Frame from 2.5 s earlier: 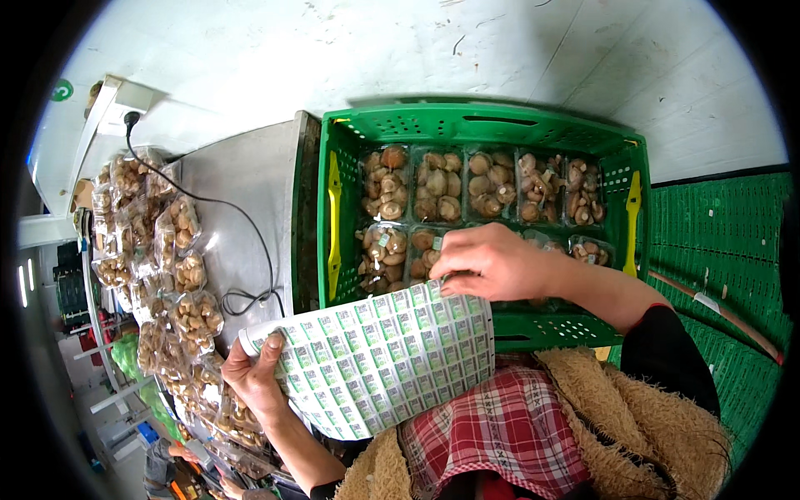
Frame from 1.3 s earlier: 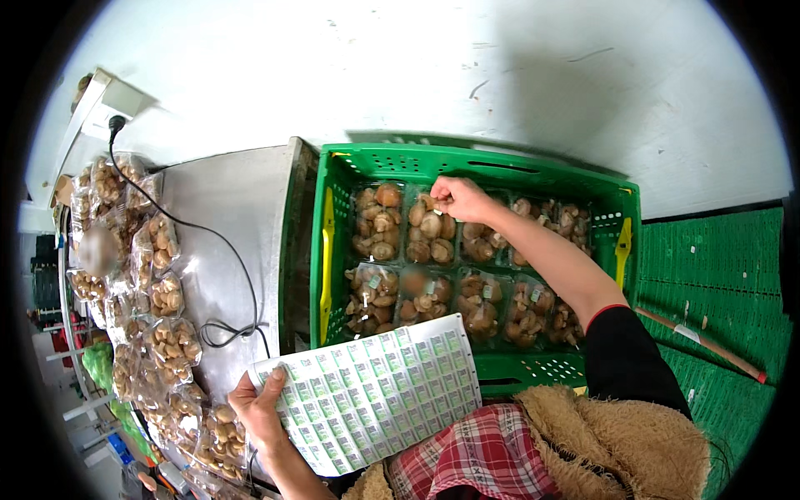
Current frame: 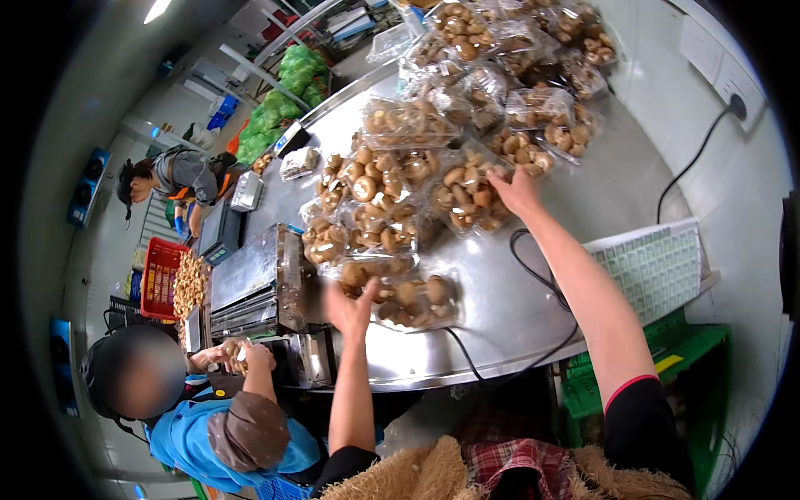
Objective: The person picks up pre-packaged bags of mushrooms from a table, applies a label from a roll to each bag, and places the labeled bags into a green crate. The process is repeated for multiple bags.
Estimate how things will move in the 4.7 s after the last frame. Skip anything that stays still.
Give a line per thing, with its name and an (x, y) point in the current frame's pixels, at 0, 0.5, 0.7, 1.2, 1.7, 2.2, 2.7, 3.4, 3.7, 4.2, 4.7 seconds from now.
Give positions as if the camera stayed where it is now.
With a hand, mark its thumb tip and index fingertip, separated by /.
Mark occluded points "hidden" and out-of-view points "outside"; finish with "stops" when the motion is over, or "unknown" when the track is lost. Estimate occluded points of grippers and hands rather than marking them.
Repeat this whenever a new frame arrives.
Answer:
clear pack of mushrooms: (469, 194) (528, 220) (677, 393) (668, 364) (684, 375) stops
clear pack of mushrooms: (362, 275) (339, 286) (419, 279) (660, 398) (682, 408) hidden hidden hidden hidden hidden (683, 413)
clear pack of mushrooms: (415, 301) (415, 301) (415, 301) (415, 301) (415, 301) (447, 304) (492, 320) (416, 303) (468, 246) (481, 315) (649, 418)
clear pack of mushrooms: hidden hidden hidden hidden hidden (332, 242) (327, 244) (337, 273) (362, 273) (380, 297) (526, 313)
clear pack of mushrooms: hidden hidden hidden hidden hidden (388, 255) (388, 255) (388, 255) (388, 255) (388, 255) (652, 459)
left hand: (377, 282)/(343, 282) (341, 286)/(333, 286) (372, 254)/(371, 238) (652, 341)/(640, 352) (609, 384)/(610, 357) (420, 303)/(390, 290) (342, 251)/(332, 263) (372, 279)/(394, 268) (371, 289)/(388, 279) (378, 323)/(386, 308) (485, 374)/(491, 321)
right hand: (489, 174)/(516, 167) (582, 228)/(590, 221) (720, 374)/(715, 363) (691, 375)/(697, 375) (681, 404)/(674, 409) (467, 320)/(474, 277) (491, 333)/(516, 302) (420, 311)/(415, 295) (471, 255)/(470, 237) (490, 310)/(474, 303) (662, 443)/(661, 413)

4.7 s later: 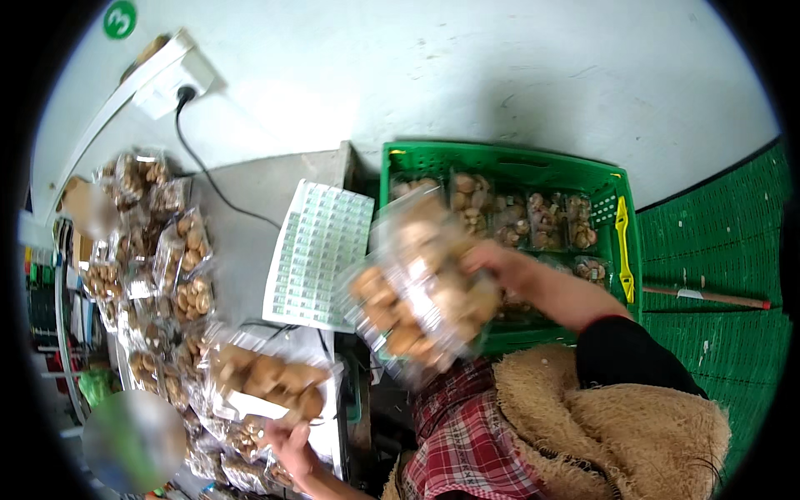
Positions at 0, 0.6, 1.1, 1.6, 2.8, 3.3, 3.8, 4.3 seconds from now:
clear pack of mushrooms: (435, 266) (589, 200) (607, 195) (596, 211) hidden hidden hidden hidden
clear pack of mushrooms: (266, 375) (518, 212) stops
clear pack of mushrooms: (394, 321) (576, 212) (581, 203) (567, 209) hidden hidden hidden hidden
clear pack of mushrooms: hidden hidden hidden hidden (225, 455) (232, 428) (223, 433) (223, 433)
clear pack of mushrooms: (256, 495) (256, 495) (256, 495) (256, 495) (256, 495) (256, 495) (283, 476) (263, 478)
clear pack of mushrooms: hidden hidden hidden hidden (220, 401) (229, 398) (246, 399) (220, 351)
left hand: (302, 426)/(270, 400) (502, 239)/(494, 227) (542, 255)/(543, 218) (541, 243)/(549, 216) (252, 426)/(245, 445) (269, 404)/(260, 414) (294, 471)/(292, 491) (279, 468)/(283, 482)
right hand: (454, 262)/(426, 255) (588, 209)/(576, 207) (598, 208)/(596, 200) (587, 216)/(601, 198) (255, 374)/(237, 367) (256, 377)/(230, 379) (273, 399)/(229, 389) (241, 357)/(212, 324)

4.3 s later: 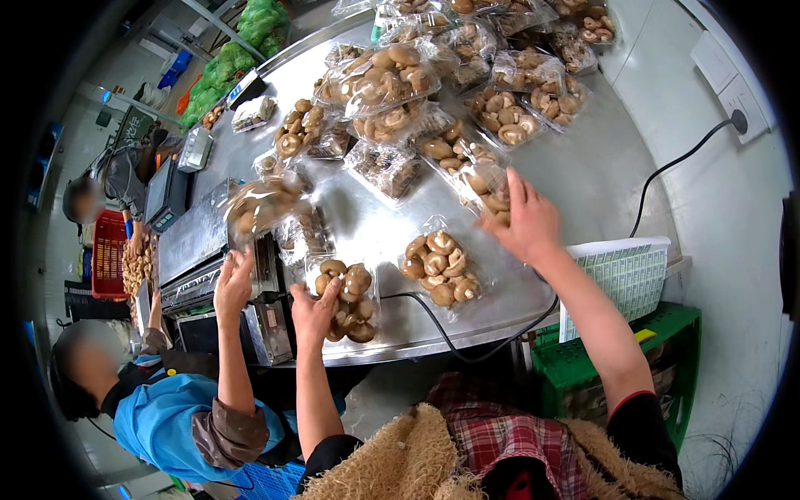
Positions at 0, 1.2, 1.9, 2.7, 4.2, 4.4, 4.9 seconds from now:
clear pack of mushrooms: (440, 266) (675, 338) (619, 401) hidden hidden hidden hidden
clear pack of mushrooms: (344, 300) (474, 291) (607, 394) hidden hidden hidden hidden
clear pack of mushrooms: hidden hidden hidden hidden (382, 265) (384, 257) (370, 240)
clear pack of mushrooms: hidden hidden (554, 359) (442, 258) (473, 275) (477, 269) (484, 264)
clear pack of mushrooms: hidden hidden hidden (447, 158) (544, 236) (510, 298) (514, 284)
left hand: (336, 282)/(314, 286) (447, 269)/(441, 246) (621, 386)/(619, 349) (422, 249)/(391, 246) (337, 270)/(325, 248) (362, 254)/(330, 252) (354, 243)/(332, 219)
right hand: (487, 214)/(515, 167) (641, 327)/(664, 282) (609, 392)/(585, 397) (610, 339)/(615, 339) (562, 248)/(563, 233) (514, 300)/(515, 289) (528, 272)/(514, 259)

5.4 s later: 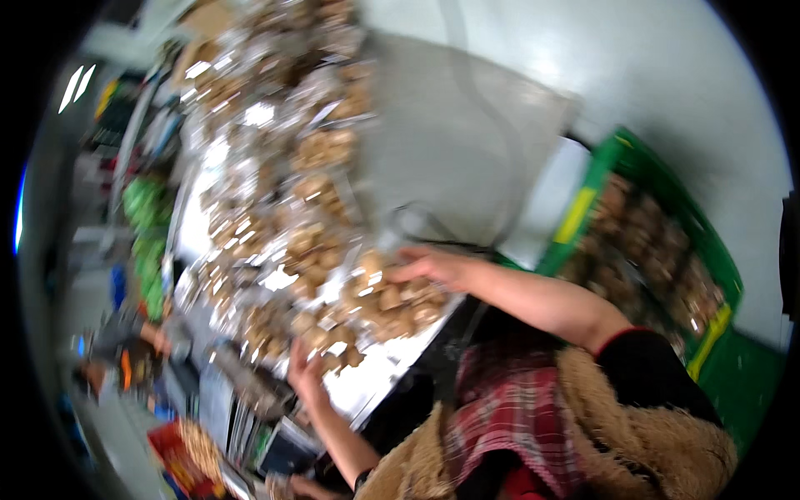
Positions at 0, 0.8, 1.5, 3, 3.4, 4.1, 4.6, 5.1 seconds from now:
sheet of green and white labels: (546, 203) (546, 203) (546, 203) (546, 203) (534, 193) (496, 278) (548, 302) (539, 355)
clear pack of mushrooms: (701, 303) (701, 303) (701, 303) (689, 282) (704, 300) stops
clear pack of mushrooms: (328, 340) (637, 318) (615, 321) (625, 315) stops
clear pack of mushrooms: (365, 290) (689, 355) (666, 340) stops
clear pack of mushrooms: (400, 300) (702, 369) (680, 350) (692, 362) stops
left hand: (317, 356)/(298, 341) (632, 314)/(630, 285) (607, 324)/(606, 307) (531, 282)/(519, 284) (501, 237)/(501, 245) (397, 325)/(413, 281) (483, 344)/(481, 336) (462, 365)/(461, 349)
right hand: (388, 272)/(386, 270) (709, 369)/(698, 346) (684, 343)/(670, 335) (685, 261)/(698, 250) (638, 287)/(655, 254) (633, 288)/(646, 191) (650, 249)/(647, 236) (625, 324)/(632, 284)

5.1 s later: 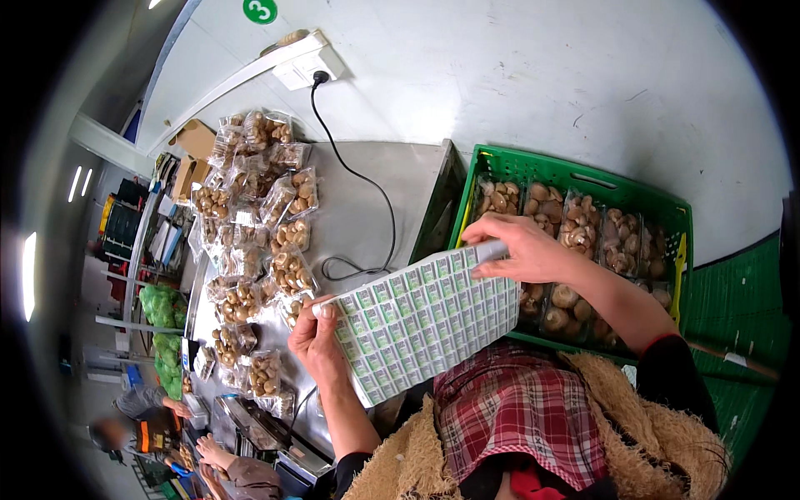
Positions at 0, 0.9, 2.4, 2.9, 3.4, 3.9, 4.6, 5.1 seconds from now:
sheet of green and white labels: (422, 322) (447, 350) (499, 308) (524, 310) (561, 304) (559, 278) (572, 283) (589, 296)
left hand: (328, 308)/(332, 303) (357, 304)/(359, 313) (418, 275)/(420, 288) (448, 278)/(446, 287) (484, 264)/(484, 275) (517, 252)/(515, 253) (537, 255)/(528, 268) (519, 252)/(516, 267)
right hand: (476, 273)/(471, 242) (459, 297)/(460, 286) (557, 201)/(554, 192) (594, 214)/(584, 204) (631, 225)/(623, 214) (587, 262)/(582, 238) (571, 260)/(575, 253) (606, 267)/(607, 265)

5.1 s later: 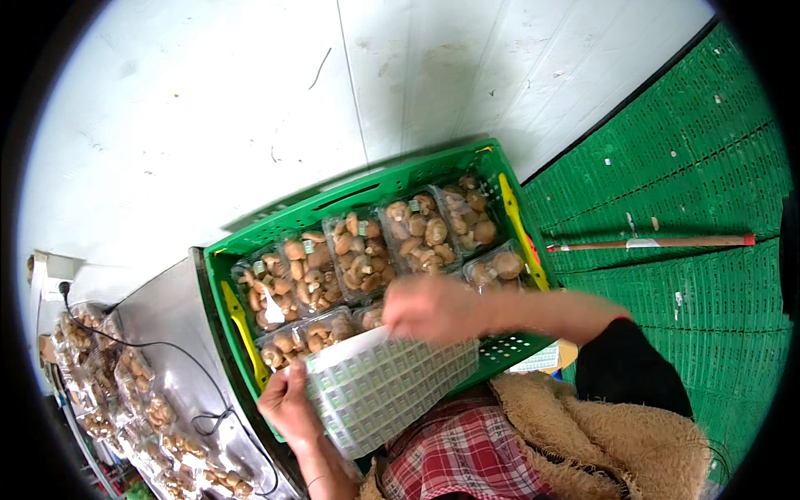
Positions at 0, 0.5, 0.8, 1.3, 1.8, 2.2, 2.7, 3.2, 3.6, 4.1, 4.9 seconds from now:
sheet of green and white labels: (388, 385) (367, 396) (341, 405) (354, 449) (368, 425) (371, 440) (346, 444) (254, 429) (192, 358) stops
clear pack of mushrooms: (229, 481) (229, 481) (229, 481) (229, 481) (229, 481) (229, 481) (229, 481) (229, 481) (229, 481) (223, 481) (256, 286)
clear pack of mushrooms: outside outside outside outside outside outside outside outside outside outside (240, 431)
left hand: (294, 364)/(303, 381) (261, 402)/(270, 410) (228, 421)/(242, 440) (252, 462)/(263, 476) (317, 441)/(305, 436) (321, 444)/(311, 441) (306, 474)/(298, 474) (227, 487)/(222, 483) (252, 481)/(243, 491) outside (224, 433)/(202, 426)
right hand: (393, 330)/(394, 326) (471, 183)/(471, 171) (501, 278)/(487, 263) (442, 292)/(422, 289) (346, 364)/(335, 352) (323, 441)/(319, 435) (330, 331)/(334, 323) (288, 348)/(277, 339) (232, 438)/(225, 430) (215, 483)/(212, 467) (252, 274)/(273, 236)

